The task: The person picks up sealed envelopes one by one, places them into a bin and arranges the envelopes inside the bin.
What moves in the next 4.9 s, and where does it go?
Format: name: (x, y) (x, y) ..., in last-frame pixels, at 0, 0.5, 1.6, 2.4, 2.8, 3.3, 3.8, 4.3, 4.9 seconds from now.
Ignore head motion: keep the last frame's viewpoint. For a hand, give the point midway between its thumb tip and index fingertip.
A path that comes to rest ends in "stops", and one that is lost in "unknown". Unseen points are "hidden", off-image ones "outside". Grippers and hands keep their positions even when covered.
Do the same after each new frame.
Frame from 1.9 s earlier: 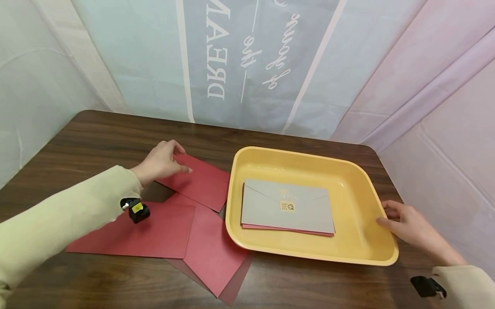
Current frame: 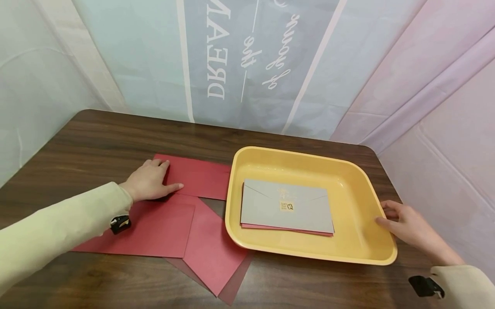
left hand: (175, 175) (173, 181) (155, 173) (160, 182) (161, 183) (160, 177) (159, 181) (161, 174) (158, 178)

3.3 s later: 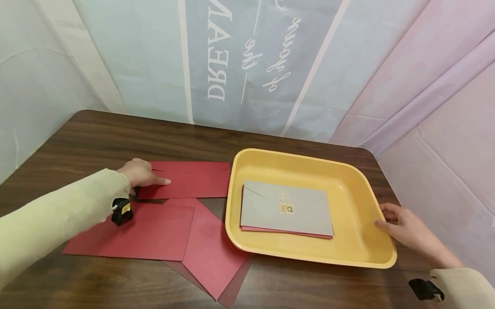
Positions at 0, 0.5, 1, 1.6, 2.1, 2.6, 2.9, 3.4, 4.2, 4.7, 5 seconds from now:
red envelope: (186, 179) (185, 179) (185, 179) (185, 179) (182, 177) (178, 173) (175, 169) (175, 165) (178, 167) (186, 170) (194, 174)
left hand: (160, 179) (159, 182) (160, 175) (158, 180) (148, 174) (143, 172) (142, 170) (140, 168) (142, 167) (151, 170) (157, 173)

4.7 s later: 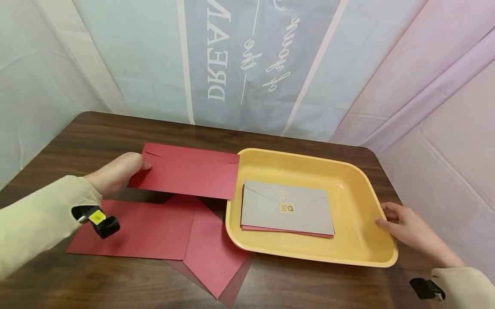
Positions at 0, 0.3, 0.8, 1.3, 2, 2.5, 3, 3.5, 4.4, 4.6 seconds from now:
red envelope: (186, 171) (194, 174) (211, 180) (231, 184) (251, 187) (268, 190) (280, 195) (287, 201) (287, 207) (287, 207)
left hand: (152, 171) (158, 174) (172, 176) (192, 174) (214, 177) (234, 178) (249, 186) (261, 190) stops

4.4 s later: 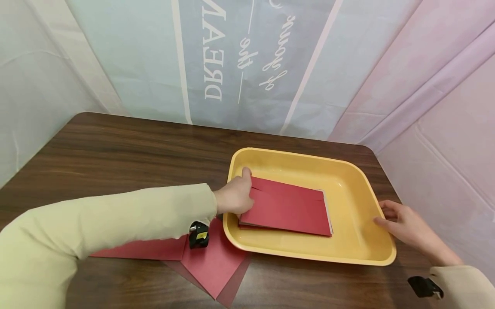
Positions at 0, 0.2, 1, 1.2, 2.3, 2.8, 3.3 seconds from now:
left hand: (256, 189) (255, 190) (253, 195) (253, 195) (240, 181) (208, 177) (182, 192)

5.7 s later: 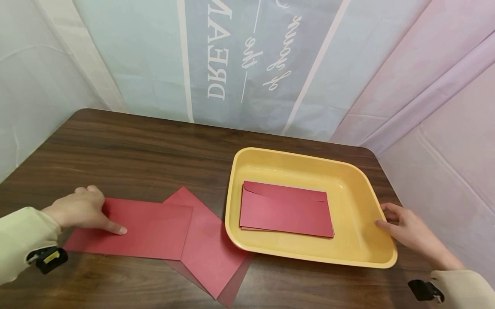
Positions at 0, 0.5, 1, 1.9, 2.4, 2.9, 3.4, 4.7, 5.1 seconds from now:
red envelope: (135, 228) (135, 228) (136, 226) (147, 208) (150, 204) (152, 201) (153, 184) (196, 180) (215, 183)
left hand: (104, 215) (102, 217) (103, 217) (111, 191) unknown

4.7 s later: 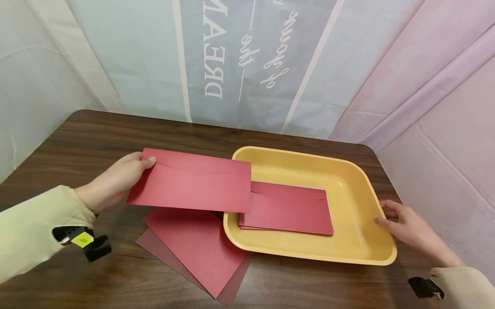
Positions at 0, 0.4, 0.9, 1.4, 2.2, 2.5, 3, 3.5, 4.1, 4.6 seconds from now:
red envelope: (193, 180) (212, 183) (241, 186) (262, 192) (286, 199) (289, 200) (287, 205) (286, 206) (285, 209) (285, 215)
left hand: (154, 159) (175, 161) (206, 165) (227, 167) (256, 173) (256, 169) (255, 175) (255, 183) (256, 186) (254, 188)

